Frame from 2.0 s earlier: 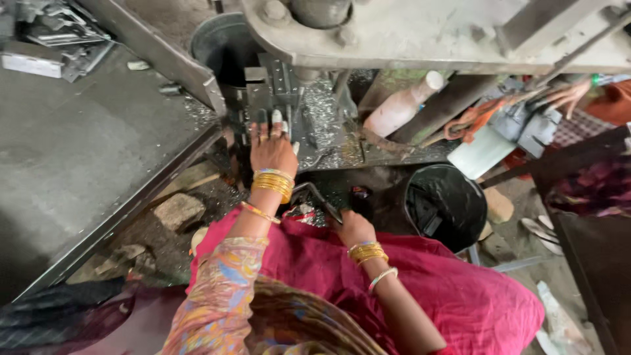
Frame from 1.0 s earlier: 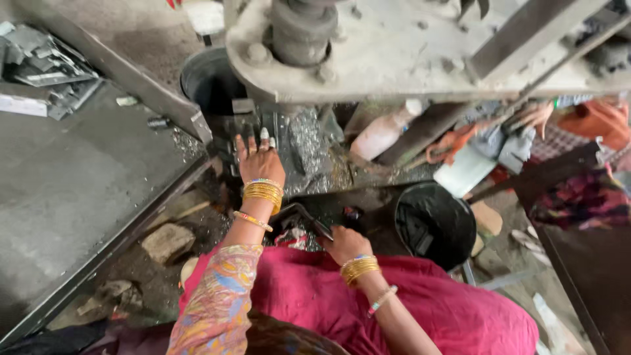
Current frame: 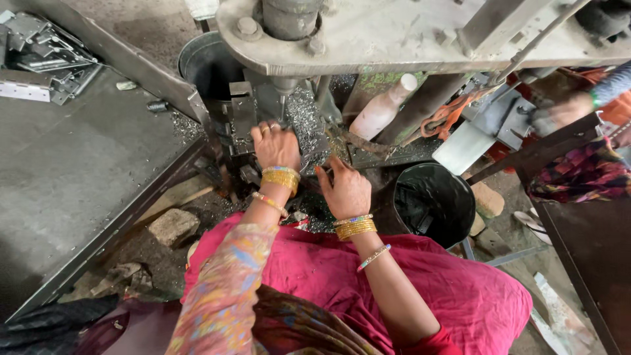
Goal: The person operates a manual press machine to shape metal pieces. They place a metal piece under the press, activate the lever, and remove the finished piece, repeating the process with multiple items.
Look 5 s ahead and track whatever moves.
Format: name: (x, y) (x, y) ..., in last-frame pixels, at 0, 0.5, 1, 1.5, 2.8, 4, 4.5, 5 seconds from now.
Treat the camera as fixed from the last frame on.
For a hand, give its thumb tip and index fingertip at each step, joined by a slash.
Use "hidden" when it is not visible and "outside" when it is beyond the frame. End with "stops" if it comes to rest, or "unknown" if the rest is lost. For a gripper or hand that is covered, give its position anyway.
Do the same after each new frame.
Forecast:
bent metal lever handle: (314, 181) (308, 185) (312, 192) (316, 203) (310, 184) hidden hidden hidden
pile of steel hinges: (47, 57) (47, 57) (47, 57) (47, 57) (47, 57) (36, 91) (39, 87) (79, 119)
steel hinge with holes: (280, 126) (274, 132) (269, 115) (267, 104) hidden hidden hidden hidden
left hand: (285, 138)/(281, 134) (280, 148)/(270, 138) (275, 138)/(269, 133) (273, 133)/(268, 123) (179, 160)/(169, 149) (79, 52)/(67, 33) (69, 93)/(70, 79) (71, 72)/(51, 63)
right hand: (316, 169)/(330, 165) (318, 193)/(334, 191) (320, 206)/(336, 207) (319, 215)/(334, 213) (322, 168)/(336, 171) (190, 106)/(184, 73) (187, 100)/(180, 71) (186, 101)/(180, 73)

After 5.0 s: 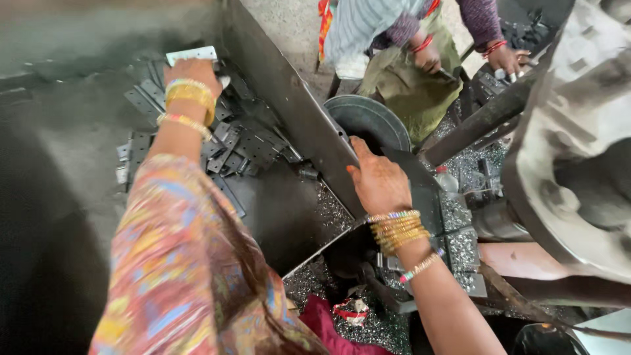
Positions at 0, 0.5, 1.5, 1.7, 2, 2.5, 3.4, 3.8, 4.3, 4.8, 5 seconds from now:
bent metal lever handle: hidden hidden (490, 328) (490, 328) (490, 328) (490, 328) (490, 328) (490, 328) (480, 313) (437, 287) (424, 304)
pile of steel hinges: (212, 133) (173, 137) (246, 198) (242, 191) (240, 208) (237, 212) (247, 217) stops
steel hinge with holes: hidden hidden hidden hidden hidden hidden (368, 265) (448, 340) (423, 242) (415, 216) (412, 201)
left hand: (225, 86)/(208, 71) (237, 78)/(216, 67) (193, 114)/(177, 96) (206, 133)/(196, 122) (231, 184)/(218, 171) (164, 205)/(116, 194) (369, 265)/(369, 251) (449, 339)/(445, 321) (412, 228)/(412, 212) (408, 239)/(400, 230) (406, 227)/(398, 218)
right hand: (349, 170)/(356, 139) (352, 169)/(358, 140) (353, 165)/(359, 138) (351, 160)/(357, 131) (313, 297)/(321, 264) (385, 345)/(370, 319) (463, 354)/(478, 321) outside/(457, 335) (484, 309)/(502, 294) (445, 308)/(459, 303) (430, 320)/(440, 317)

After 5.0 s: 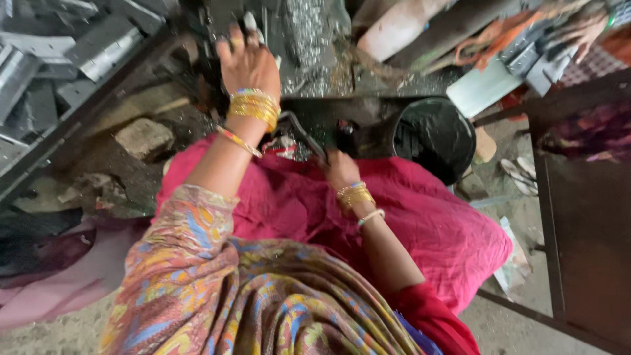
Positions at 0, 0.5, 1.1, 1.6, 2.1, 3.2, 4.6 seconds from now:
bent metal lever handle: (309, 141) (311, 132) (315, 151) (310, 135) (310, 140) (305, 114) (309, 137)
steel hinge with holes: (264, 25) (264, 29) (277, 36) (267, 1) outside (275, 44) (267, 5)
left hand: (264, 58)/(259, 52) (262, 69)/(257, 58) (266, 63)/(264, 59) (269, 57)/(264, 37) (267, 52)/(264, 33) (274, 71)/(269, 73) (269, 44)/(265, 28)
right hand: (314, 154)/(327, 150) (310, 148)/(328, 149) (314, 162)/(326, 161) (313, 152)/(328, 153) (310, 156)/(326, 158) (312, 130)/(332, 125) (314, 157)/(329, 154)

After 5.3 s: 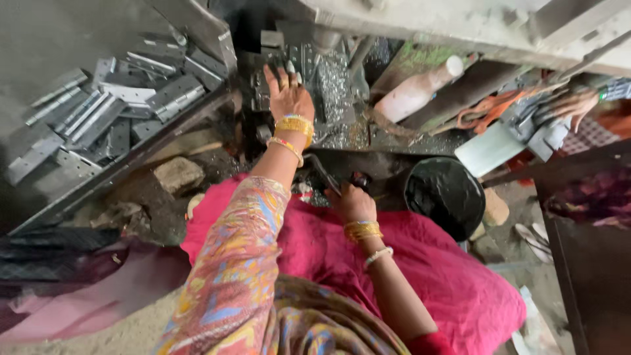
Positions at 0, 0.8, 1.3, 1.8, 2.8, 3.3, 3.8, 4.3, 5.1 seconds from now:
bent metal lever handle: (327, 177) (327, 176) (327, 173) (332, 179) (339, 191) (331, 177) (331, 179) (328, 176) (324, 174)
steel hinge with holes: hidden hidden (166, 91) (190, 93) (333, 151) (304, 120) (306, 100) (304, 78) (305, 86)
left hand: (300, 100)/(296, 90) (210, 116)/(198, 97) (174, 111)/(161, 98) (196, 101)/(187, 91) (315, 153)/(321, 145) (299, 127)/(297, 124) (304, 119)/(298, 113) (294, 106)/(293, 95) (297, 122)/(293, 104)
right hand: (327, 194)/(345, 198) (340, 185)/(353, 183) (339, 184)/(352, 183) (337, 191)/(349, 187) (346, 162)/(354, 151) (337, 194)/(351, 189) (336, 197)/(351, 199) (332, 198)/(348, 201) (330, 184)/(345, 184)

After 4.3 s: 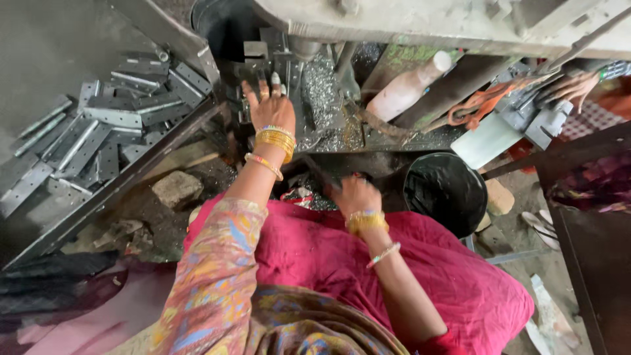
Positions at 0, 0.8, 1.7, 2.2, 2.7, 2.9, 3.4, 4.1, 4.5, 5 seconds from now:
bent metal lever handle: (321, 175) (316, 173) (316, 162) (323, 173) (323, 180) (323, 187) (327, 181) (318, 171) (318, 170) (317, 164)
steel hinge with holes: (287, 79) (294, 87) (295, 105) (290, 93) (289, 78) (293, 82) (291, 85) (282, 72) stops
steel hinge with holes: hidden hidden hidden hidden hidden hidden hidden (199, 89) (197, 89) (234, 108)
left hand: (280, 108)/(278, 96) (285, 124)/(279, 106) (292, 125)/(284, 115) (284, 116)/(281, 115) (281, 109)/(280, 105) (284, 112)/(281, 97) (288, 109)/(285, 91) (223, 112)/(191, 92) (204, 104)/(196, 91) (241, 134)/(245, 121)
right hand: (328, 196)/(345, 198) (323, 182)/(339, 181) (323, 178)/(342, 175) (327, 192)/(345, 194) (331, 194)/(344, 194) (326, 201)/(340, 204) (328, 193)/(346, 196) (332, 165)/(347, 163) stops

